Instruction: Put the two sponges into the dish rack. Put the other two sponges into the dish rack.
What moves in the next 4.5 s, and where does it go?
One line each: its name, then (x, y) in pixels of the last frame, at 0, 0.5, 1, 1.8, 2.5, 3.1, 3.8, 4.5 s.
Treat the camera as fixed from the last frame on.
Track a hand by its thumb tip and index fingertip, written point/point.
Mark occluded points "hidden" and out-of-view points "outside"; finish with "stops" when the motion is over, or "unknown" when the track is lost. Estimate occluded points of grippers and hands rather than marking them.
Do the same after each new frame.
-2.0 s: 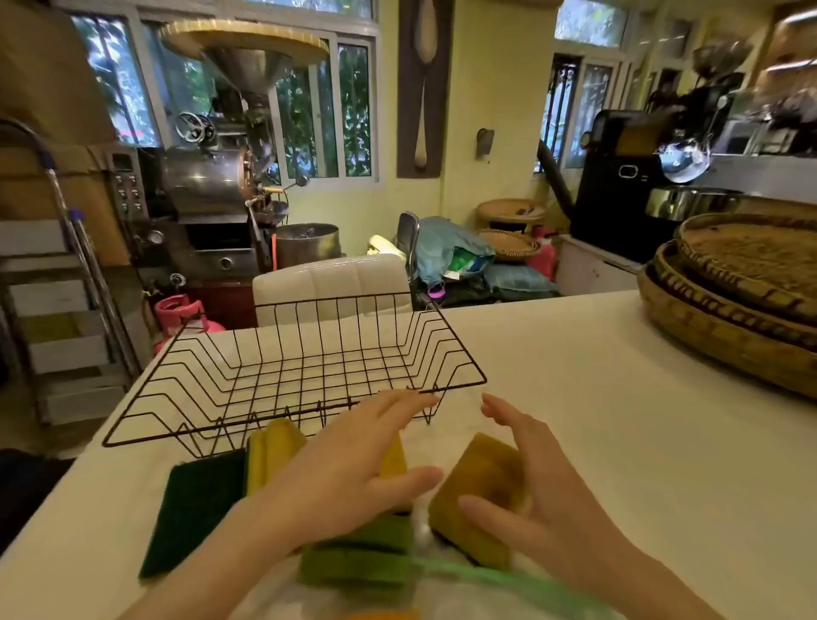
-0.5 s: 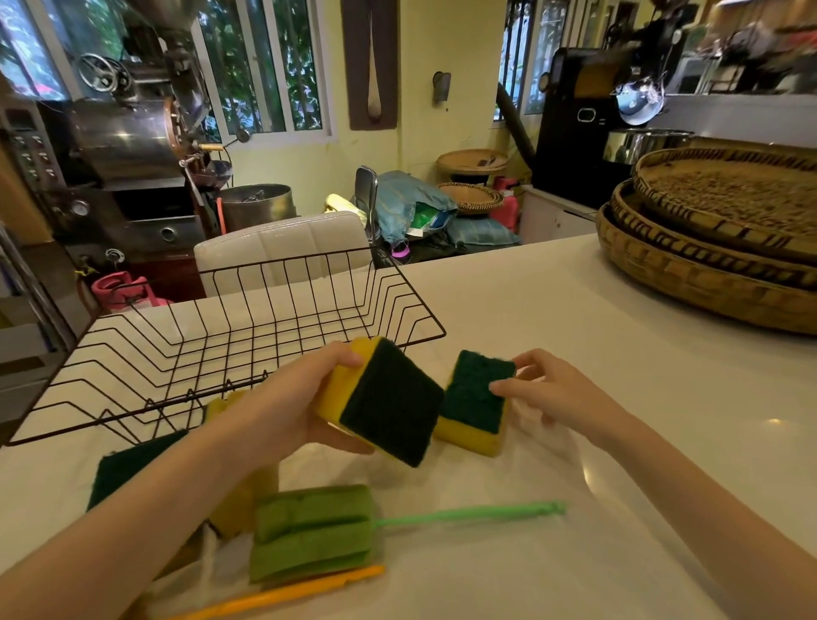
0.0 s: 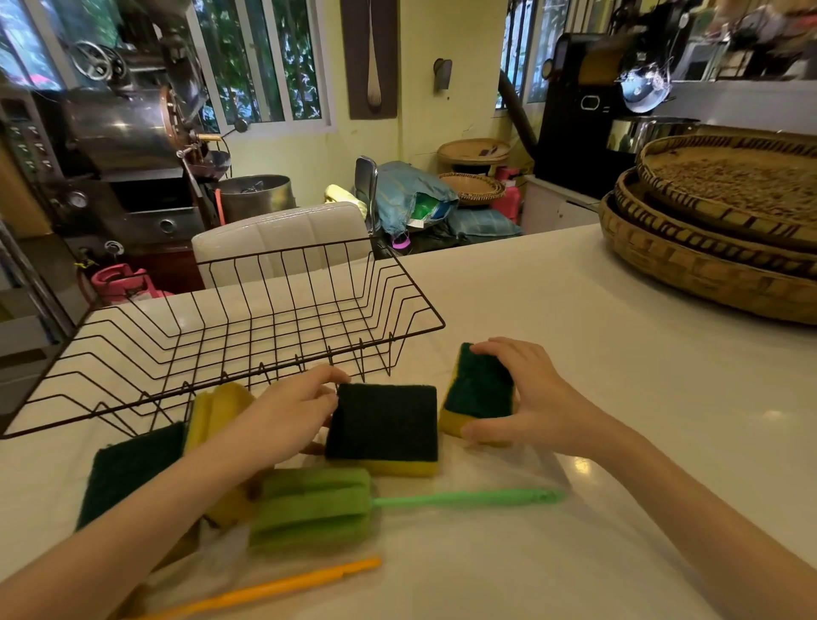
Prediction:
yellow sponge with green scouring top: (479, 390) (480, 395) (501, 396) (413, 250) (338, 279) (340, 293) stops
yellow sponge with dark green scouring top: (383, 428) (409, 430) (415, 435) (335, 275) (300, 308) (296, 308) (299, 309) (281, 314)
left hand: (341, 385)/(359, 373) (447, 418)/(392, 392) (441, 450)/(408, 405) (329, 306)/(336, 251) (295, 327)/(308, 289) (291, 327)/(303, 290) (297, 329)/(310, 292) (176, 408)/(166, 308)
right hand: (459, 428)/(464, 346) (468, 421)/(465, 361) (499, 422)/(471, 364) (422, 283)/(397, 220) (346, 303)/(319, 259) (347, 313)/(323, 274) (347, 322)/(322, 282) (196, 370)/(178, 271)

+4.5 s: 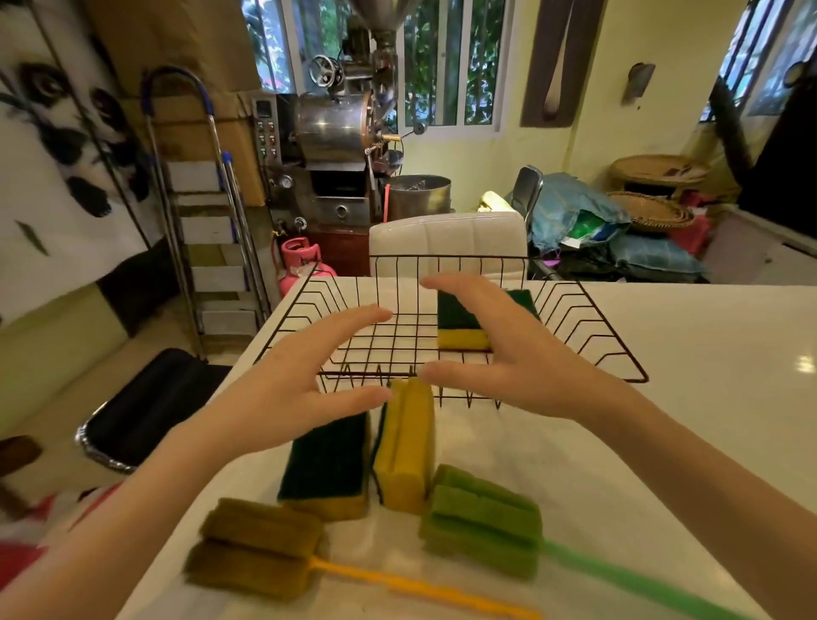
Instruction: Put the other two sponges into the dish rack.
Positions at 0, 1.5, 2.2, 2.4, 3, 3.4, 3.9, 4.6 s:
yellow sponge with green scouring top: (328, 465) (298, 461) (294, 464) (290, 463) (289, 457) (306, 331) (371, 300) (363, 319)
yellow sponge with green scouring top: (403, 444) (377, 464) (373, 462) (369, 463) (380, 452) (405, 330) (427, 277) (413, 312)
left hand: (400, 398)/(405, 305) (311, 516)/(331, 409) (305, 518)/(328, 410) (298, 502)/(310, 423) (292, 505)/(310, 421) (318, 367)/(336, 289) (377, 320)/(388, 274) (367, 333)/(381, 300)
right hand: (414, 366)/(413, 271) (366, 508)/(377, 437) (375, 508)/(373, 413) (342, 517)/(346, 414) (361, 504)/(345, 422) (399, 361)/(381, 297) (417, 299)/(415, 249) (403, 330)/(399, 288)

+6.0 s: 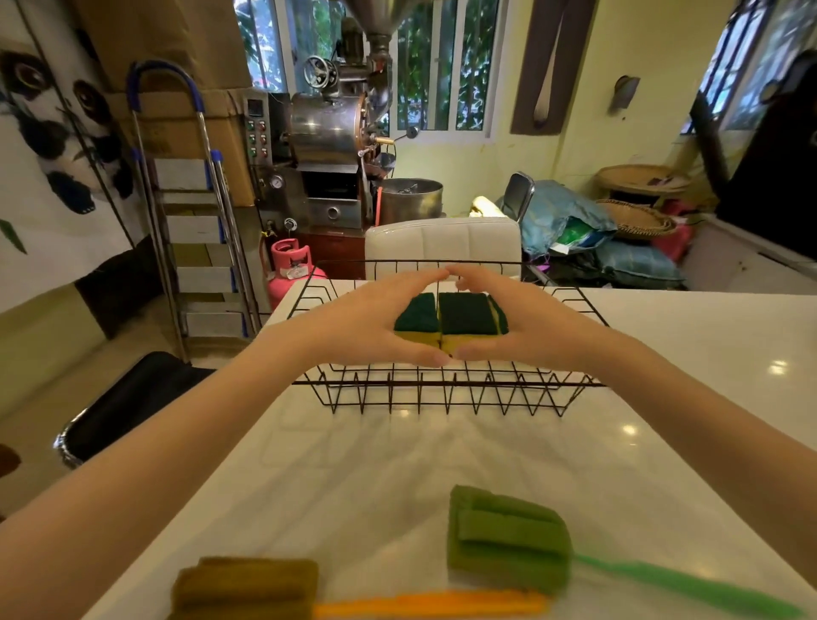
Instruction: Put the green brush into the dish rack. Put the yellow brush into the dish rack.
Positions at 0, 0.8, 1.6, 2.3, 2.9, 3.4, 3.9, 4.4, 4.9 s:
green sponge brush with green handle: (571, 557) (571, 557) (514, 404) (401, 344) (391, 358) (394, 358) (387, 379) stops
yellow sponge brush with orange handle: (322, 608) (322, 608) (322, 608) (322, 608) (322, 608) (322, 608) (322, 608) (322, 608) (362, 549)
left hand: (452, 355)/(458, 265) (558, 610)/(574, 487) (503, 440)/(521, 372) (390, 360)/(401, 317) (376, 371)/(374, 339) (379, 357)/(382, 326) (334, 440)/(337, 312) outside/(313, 487) (314, 609)/(354, 510)
right hand: (447, 348)/(435, 267) (651, 611)/(607, 517) (596, 425)/(585, 408) (470, 347)/(460, 342) (450, 365)/(433, 360) (445, 350)/(425, 319) (342, 464)/(326, 332) outside/(329, 543) (425, 575)/(399, 555)

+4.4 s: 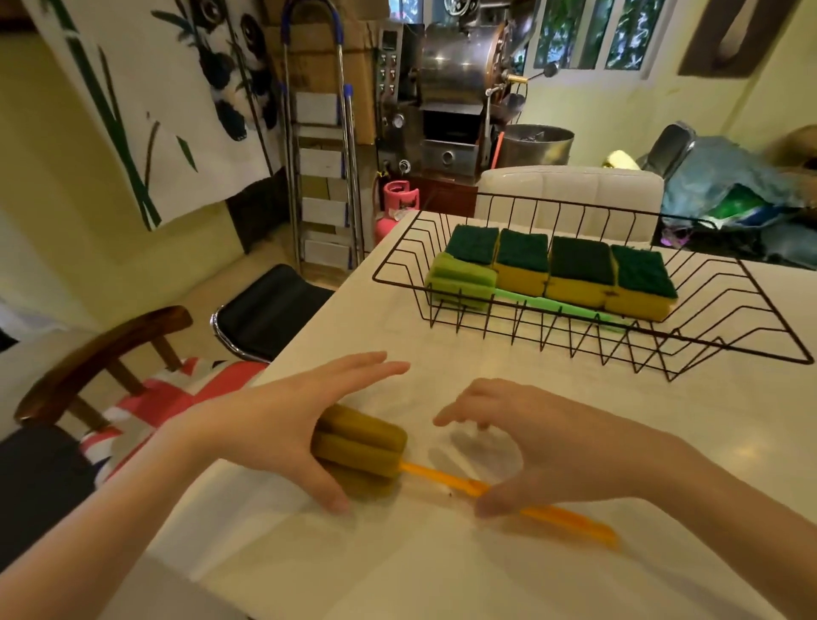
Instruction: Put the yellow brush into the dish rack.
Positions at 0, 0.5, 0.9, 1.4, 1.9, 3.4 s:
yellow sponge brush with orange handle: (410, 468) (446, 435) (532, 281) (612, 180) (707, 162) (589, 328)
left hand: (358, 511)/(416, 365) (402, 459)/(446, 396) (491, 307)/(526, 243) (520, 107)/(524, 98) (605, 249)/(625, 237) (515, 305)/(527, 316)
right hand: (461, 513)/(420, 416) (499, 467)/(477, 447) (589, 299)/(571, 288) (651, 204)/(631, 199) (641, 204)/(635, 185) (629, 308)/(623, 316)

